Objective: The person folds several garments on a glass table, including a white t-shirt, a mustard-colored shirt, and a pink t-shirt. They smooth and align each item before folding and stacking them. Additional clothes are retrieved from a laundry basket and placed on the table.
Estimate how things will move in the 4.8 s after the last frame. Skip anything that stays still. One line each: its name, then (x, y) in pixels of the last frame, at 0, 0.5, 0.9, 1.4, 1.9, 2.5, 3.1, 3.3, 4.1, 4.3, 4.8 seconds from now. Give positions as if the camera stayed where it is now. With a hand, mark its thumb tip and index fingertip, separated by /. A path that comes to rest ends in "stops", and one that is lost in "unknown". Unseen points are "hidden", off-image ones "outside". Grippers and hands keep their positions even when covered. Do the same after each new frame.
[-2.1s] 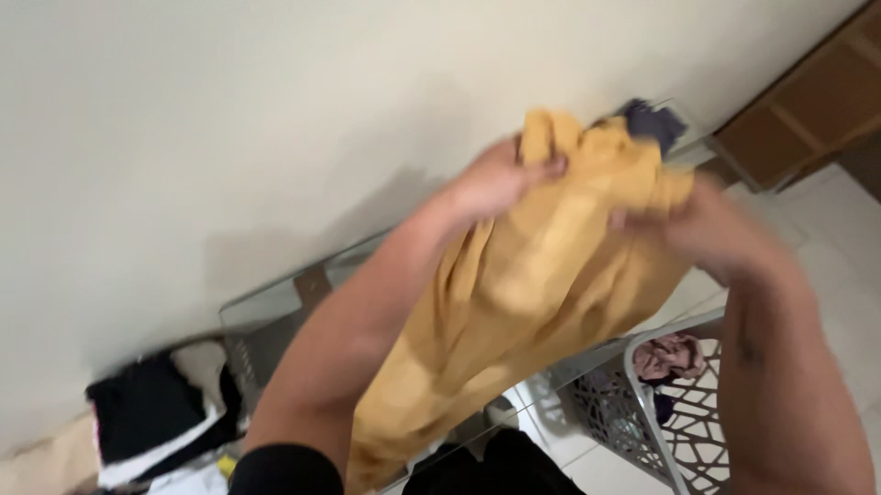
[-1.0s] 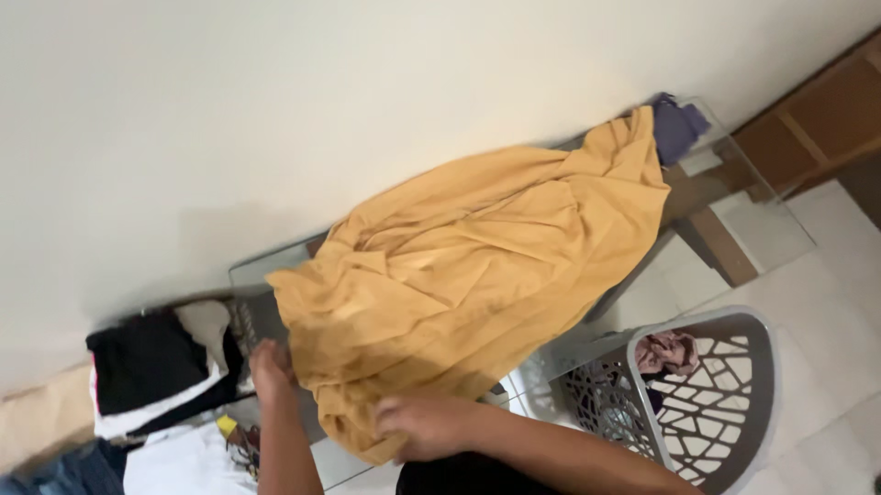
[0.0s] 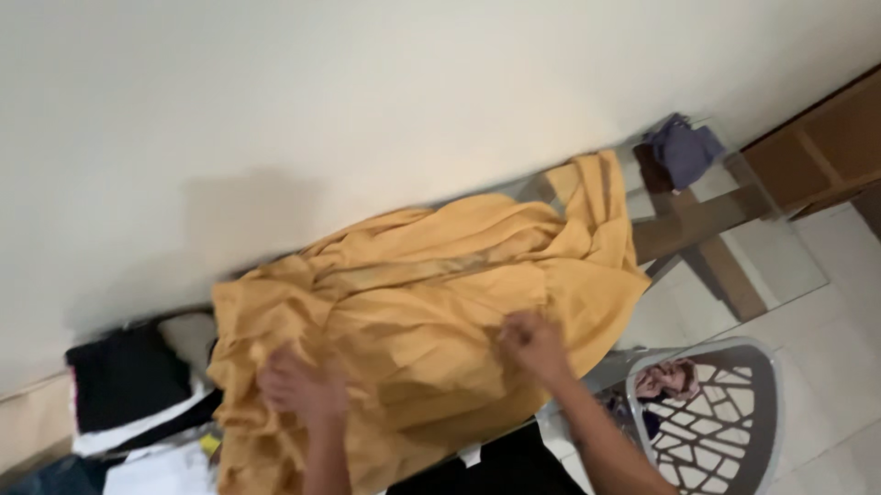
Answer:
mustard yellow shirt: (420, 316) (446, 316) (461, 328) (493, 304) (485, 308) (452, 323) (405, 324) (417, 321) (398, 334) (396, 342) (416, 365)
left hand: (333, 350)/(293, 347) (553, 348)/(531, 302) (556, 322)/(550, 284) (533, 298)/(516, 279) (354, 423)/(318, 421) (348, 406)/(334, 409) (347, 389)/(316, 391) (399, 345)/(368, 348) (310, 432)/(312, 394) (336, 436)/(361, 399) (353, 436)/(357, 401)
right hand: (510, 336)/(514, 318) (602, 207)/(646, 185) (674, 199)/(667, 189) (545, 288)/(546, 255) (631, 278)/(668, 271) (559, 277)/(555, 267) (429, 366)/(418, 353) (489, 303)/(499, 278) (518, 359)/(478, 344) (504, 371)/(457, 361) (496, 380)/(471, 355)

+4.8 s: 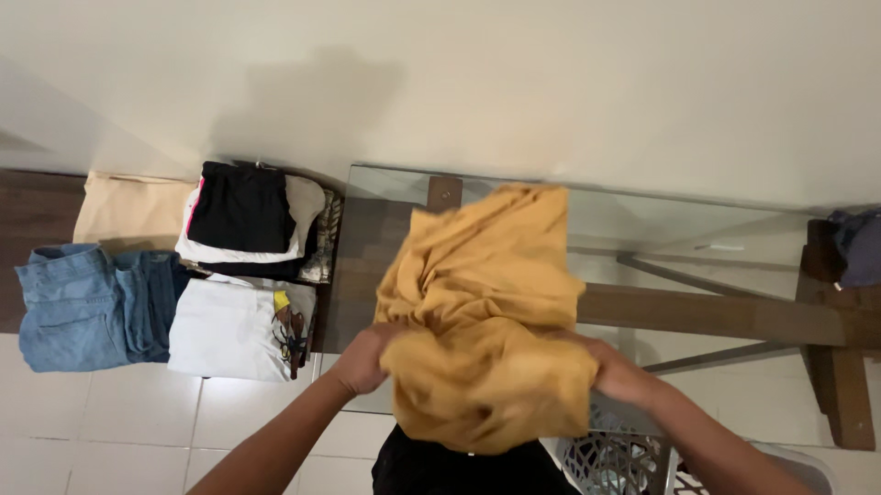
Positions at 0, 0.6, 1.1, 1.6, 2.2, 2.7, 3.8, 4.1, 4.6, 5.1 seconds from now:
mustard yellow shirt: (485, 316) (483, 267) (489, 279) (485, 277) (493, 277) (492, 306) (442, 359) (292, 408) (277, 388) (345, 363)
left hand: (405, 352)/(419, 323) (409, 246)/(413, 244) (410, 248)/(393, 239) (428, 196)/(425, 198) (510, 290)/(499, 250) (431, 325)/(390, 307) (341, 365)/(329, 337) (190, 341)/(236, 318) (236, 371)/(275, 371) (336, 333)/(347, 335)
right hand: (560, 365)/(542, 331) (560, 271)/(564, 263) (575, 292)/(593, 292) (589, 301)/(587, 308) (522, 271)/(534, 238) (533, 300)/(553, 260) (479, 382)/(457, 358) (345, 437)/(331, 393) (286, 425)/(308, 396) (378, 394)/(374, 384)

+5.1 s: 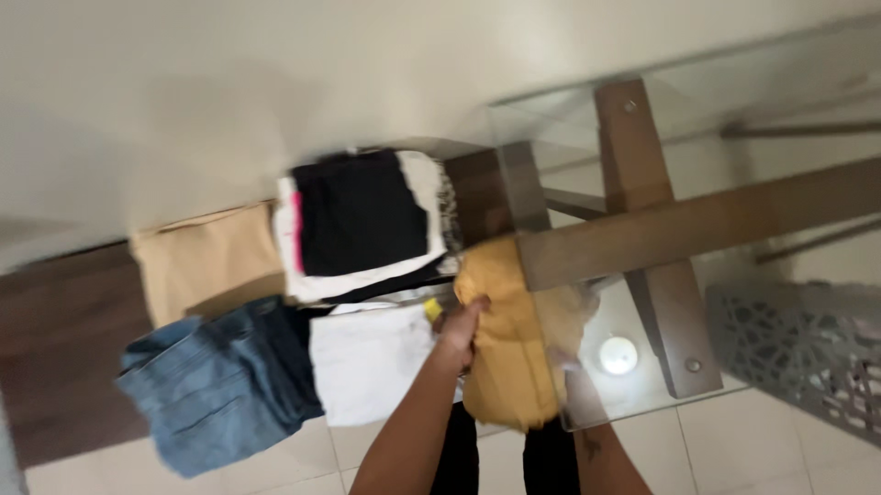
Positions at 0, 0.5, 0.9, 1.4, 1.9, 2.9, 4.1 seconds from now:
mustard yellow shirt: (512, 330) (476, 267) (483, 278) (483, 278) hidden hidden hidden
pink printed t-shirt: outside outside outside outside outside outside (783, 194)
left hand: (487, 299)/(487, 298) (430, 277)/(426, 273) (453, 322)/(431, 298) outside outside/(879, 424) (812, 445)/(763, 403) outside
right hand: (554, 354)/(534, 342) (535, 314)/(542, 305) (597, 412)/(591, 412) outside/(835, 494) outside (873, 397)/(867, 395) outside

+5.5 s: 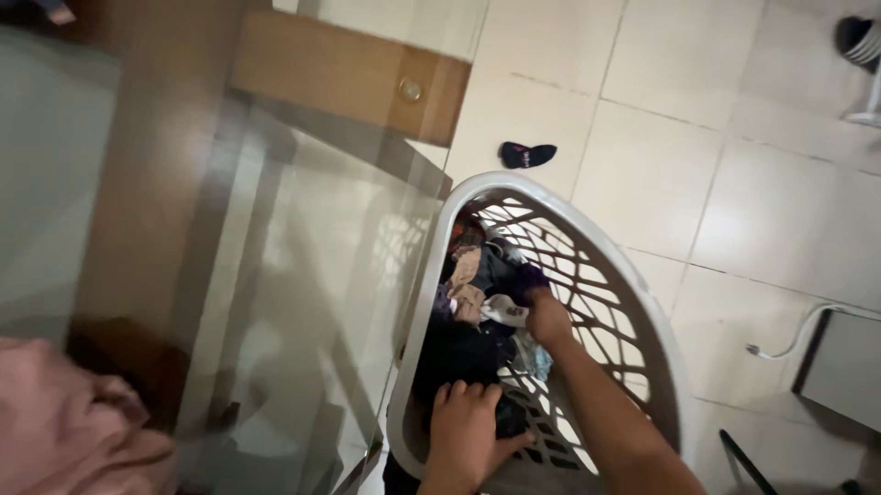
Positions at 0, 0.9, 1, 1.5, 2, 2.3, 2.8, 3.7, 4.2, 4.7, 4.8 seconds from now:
pink printed t-shirt: (69, 426) (69, 426) (69, 426) (69, 426) (69, 426) (69, 426) (69, 426) (69, 426) outside outside outside
black garment: (461, 364) (464, 363) (461, 365) (460, 356) (460, 358) (440, 406) outside outside outside outside outside
purple garment: (529, 282) (540, 365) (546, 372) (514, 363) (510, 367) (536, 477) hidden outside outside outside outside
gray garment: (498, 264) (498, 264) (498, 264) (500, 242) (494, 260) (509, 293) hidden outside outside outside outside
left hand: (527, 439)/(494, 404) (517, 459)/(517, 404) (512, 479)/(509, 440) (490, 424)/(491, 425) (507, 445)/(496, 422) outside/(514, 482) outside outside outside outside outside
right hand: (532, 306)/(528, 293) (534, 452)/(534, 445) (538, 469)/(539, 468) (493, 256)/(493, 256) (498, 271)/(500, 278) (564, 322)/(558, 322) unknown

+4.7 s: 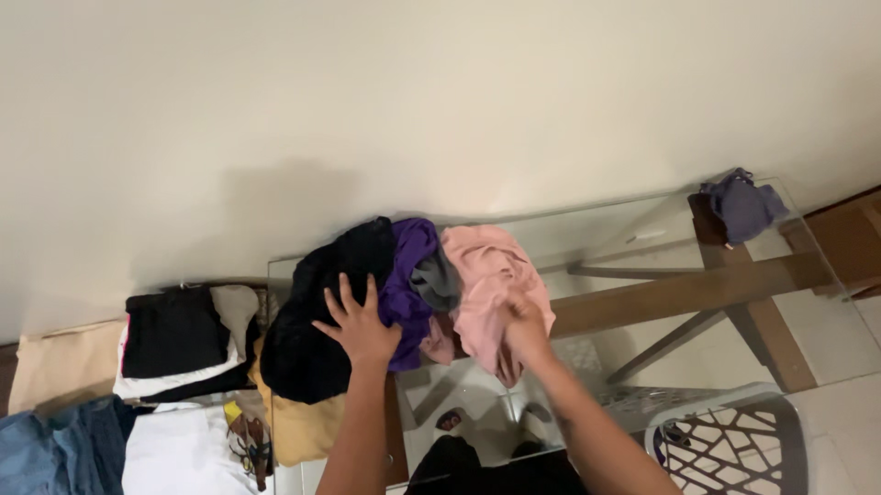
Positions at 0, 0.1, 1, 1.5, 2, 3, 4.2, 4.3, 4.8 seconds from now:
pink printed t-shirt: (493, 292) (492, 289) (600, 260) (626, 283) (568, 301) (583, 300) (563, 337) (565, 337) (556, 288)
black garment: (324, 316) (323, 312) (364, 307) stops
purple garment: (406, 286) (410, 276) (427, 296) stops
gray garment: (436, 279) (441, 272) (494, 272) stops
left hand: (399, 321)/(371, 274) (417, 322)/(387, 283) (551, 322)/(539, 279) (529, 229)/(522, 232) (605, 285)/(576, 273) (605, 293)/(622, 287) (552, 334)/(548, 319) (557, 329)/(556, 321) (514, 282)/(519, 267)
right hand: (496, 303)/(493, 301) (518, 284)/(511, 286) (605, 334)/(609, 313) (769, 278)/(761, 269) (655, 247)/(657, 240) (637, 277)/(619, 273) (641, 381)/(624, 365) (632, 362)/(622, 345) (642, 286)/(630, 282)

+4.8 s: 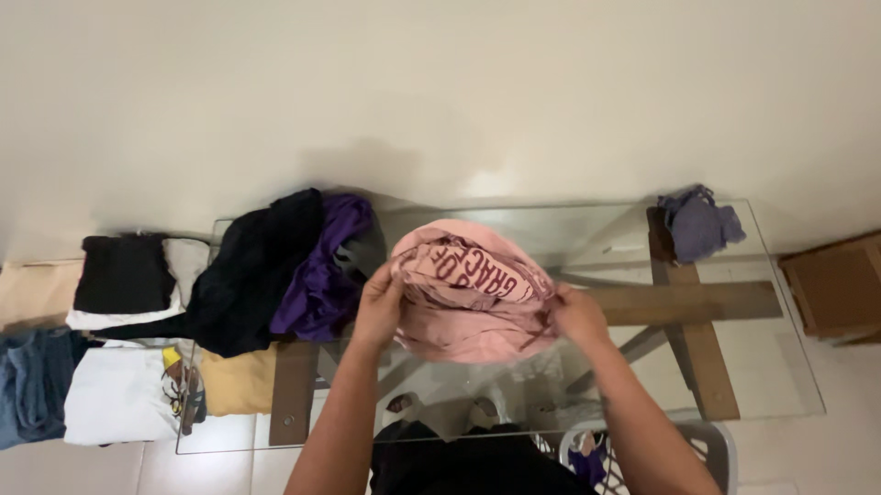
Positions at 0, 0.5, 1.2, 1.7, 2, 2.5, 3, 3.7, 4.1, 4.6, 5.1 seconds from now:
pink printed t-shirt: (472, 289) (493, 304) (444, 306) (461, 294) (478, 320) (480, 318) (487, 297) (509, 302) (477, 311) (570, 270) (618, 281)
left hand: (402, 274)/(411, 261) (406, 231)/(418, 220) (435, 315)/(410, 288) (359, 283)/(370, 280) (373, 287)/(372, 287) (468, 285)/(459, 255) (428, 233)/(431, 232) (426, 230)/(412, 205) (429, 320)/(400, 318) (380, 231)/(392, 236) (518, 247)/(516, 246)
right hand: (551, 297)/(545, 292) (584, 318)/(556, 307) (480, 307)/(509, 280) (574, 290)/(573, 283) (604, 301)/(601, 303) (501, 307)/(506, 291) (576, 268)/(573, 260) (607, 223)/(611, 214) (496, 330)/(500, 313) (671, 200)/(665, 201) (723, 198)/(717, 199)

